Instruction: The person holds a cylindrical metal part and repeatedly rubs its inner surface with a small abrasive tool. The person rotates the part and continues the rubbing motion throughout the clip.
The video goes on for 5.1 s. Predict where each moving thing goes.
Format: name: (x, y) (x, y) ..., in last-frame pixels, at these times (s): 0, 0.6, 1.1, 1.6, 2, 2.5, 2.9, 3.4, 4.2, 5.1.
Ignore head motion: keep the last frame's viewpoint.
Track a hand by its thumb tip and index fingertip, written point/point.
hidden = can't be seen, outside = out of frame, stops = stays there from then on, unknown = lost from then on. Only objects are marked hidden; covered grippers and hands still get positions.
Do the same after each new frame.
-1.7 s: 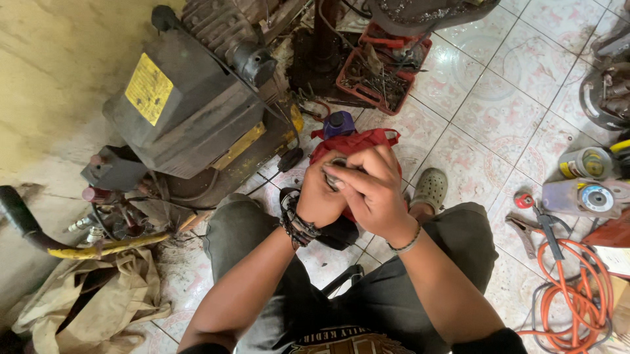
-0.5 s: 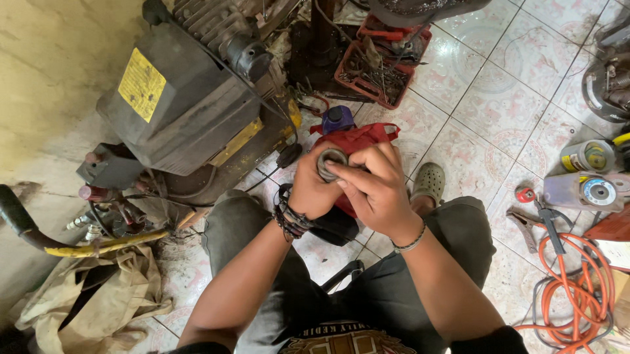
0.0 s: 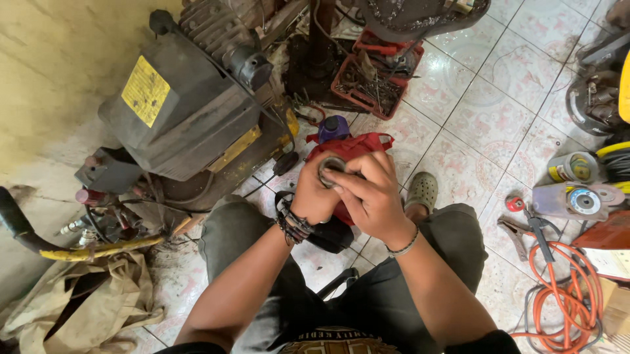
cylindrical metal part: (332, 170) (329, 171) (327, 172) (322, 169) (322, 169) (322, 166) (330, 172) (330, 173) (327, 176) (316, 163)
small dark abrasive tool: (346, 175) (345, 173) (341, 173) (339, 172) (337, 173) (336, 166) (342, 168) (344, 169) (339, 172) (350, 168)
left hand: (351, 178)/(348, 168) (348, 180)/(345, 169) (352, 180)/(347, 170) (344, 178)/(337, 166) (345, 177)/(337, 165) (343, 173)/(337, 165) (349, 175)/(347, 170) (345, 180)/(345, 171) (350, 178)/(348, 172) (334, 166)/(332, 160)
right hand: (338, 183)/(327, 172) (338, 183)/(327, 172) (330, 182)/(320, 172) (331, 181)/(318, 169) (328, 182)/(316, 171) (340, 173)/(328, 163) (334, 175)/(324, 166) (338, 177)/(326, 168) (329, 179)/(319, 170) (353, 176)/(343, 166)

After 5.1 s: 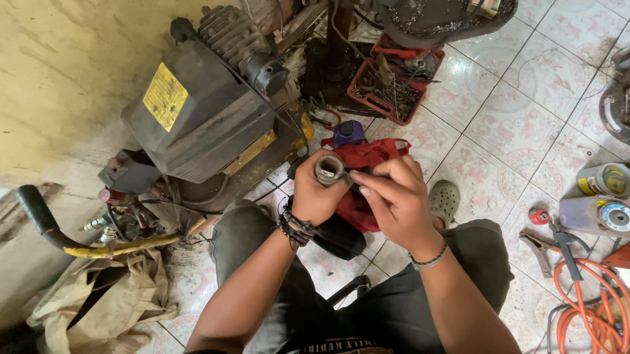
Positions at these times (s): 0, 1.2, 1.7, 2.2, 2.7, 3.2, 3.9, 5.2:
cylindrical metal part: (329, 169) (340, 182) (339, 179) (338, 180) (341, 181) (339, 181) (343, 184) (338, 178)
small dark abrasive tool: (362, 177) (353, 183) (354, 185) (350, 185) (382, 168) (355, 188) (356, 181) (362, 185)
left hand: (346, 173)/(345, 167) (359, 188)/(357, 176) (357, 187)/(354, 174) (360, 188)/(356, 177) (359, 187)/(356, 175) (356, 189)/(355, 178) (365, 192)/(363, 178) (358, 192)/(357, 179)
right hand: (366, 185)/(355, 174) (342, 192)/(332, 181) (345, 192)/(333, 181) (342, 192)/(329, 182) (385, 168)/(372, 155) (345, 195)/(333, 184) (346, 191)/(335, 181) (357, 192)/(345, 181)

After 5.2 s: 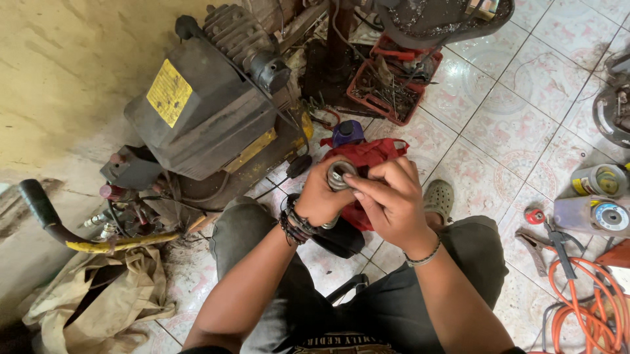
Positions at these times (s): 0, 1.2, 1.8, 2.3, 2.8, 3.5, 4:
small dark abrasive tool: (364, 181) hidden hidden (393, 160) (373, 192) (364, 189) (381, 175)
left hand: (360, 189)/(359, 176) (365, 186)/(365, 178) (355, 182)/(348, 181) (362, 178)/(356, 162) (366, 184)/(358, 173) (359, 179)/(351, 167) (351, 169)/(345, 160)
right hand: (360, 188)/(348, 177) (347, 182)/(341, 172) (345, 173)/(339, 161) (392, 157)/(383, 145) (359, 189)/(354, 178) (352, 177)/(351, 172) (372, 170)/(368, 154)

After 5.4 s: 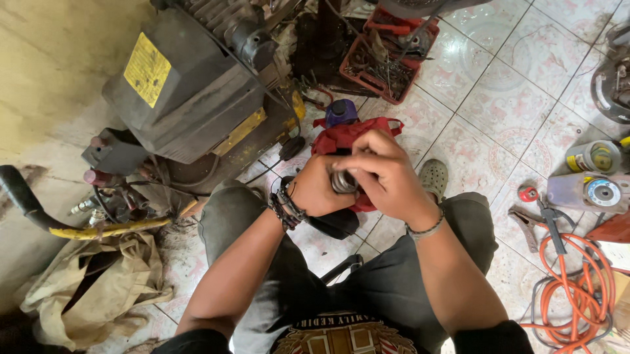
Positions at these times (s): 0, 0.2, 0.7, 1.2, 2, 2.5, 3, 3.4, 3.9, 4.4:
left hand: (366, 188)/(359, 178) (362, 197)/(355, 182) (357, 201)/(354, 189) stops
right hand: (350, 160)/(334, 165) (352, 160)/(341, 167) (353, 166)/(341, 172) (352, 160)/(341, 164) (348, 167)/(334, 177) (348, 172)/(338, 180) (346, 166)/(335, 173) (344, 168)/(333, 177) (349, 170)/(337, 180) (349, 167)/(335, 175)

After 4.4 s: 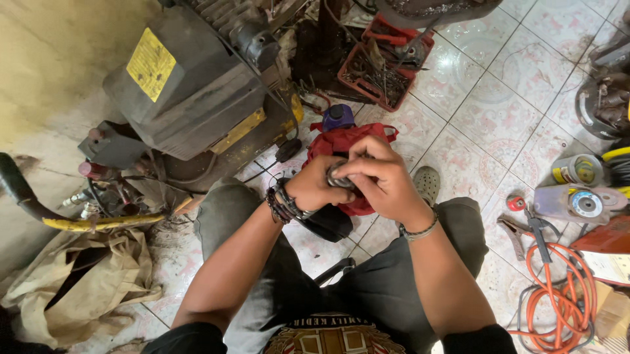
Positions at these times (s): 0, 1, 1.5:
small dark abrasive tool: (353, 165) (369, 146) (355, 161)
left hand: (351, 197)/(352, 188) (353, 191)/(355, 173) (354, 186)/(353, 167)
right hand: (348, 167)/(335, 174) (371, 142)/(359, 139) (360, 159)/(349, 159)

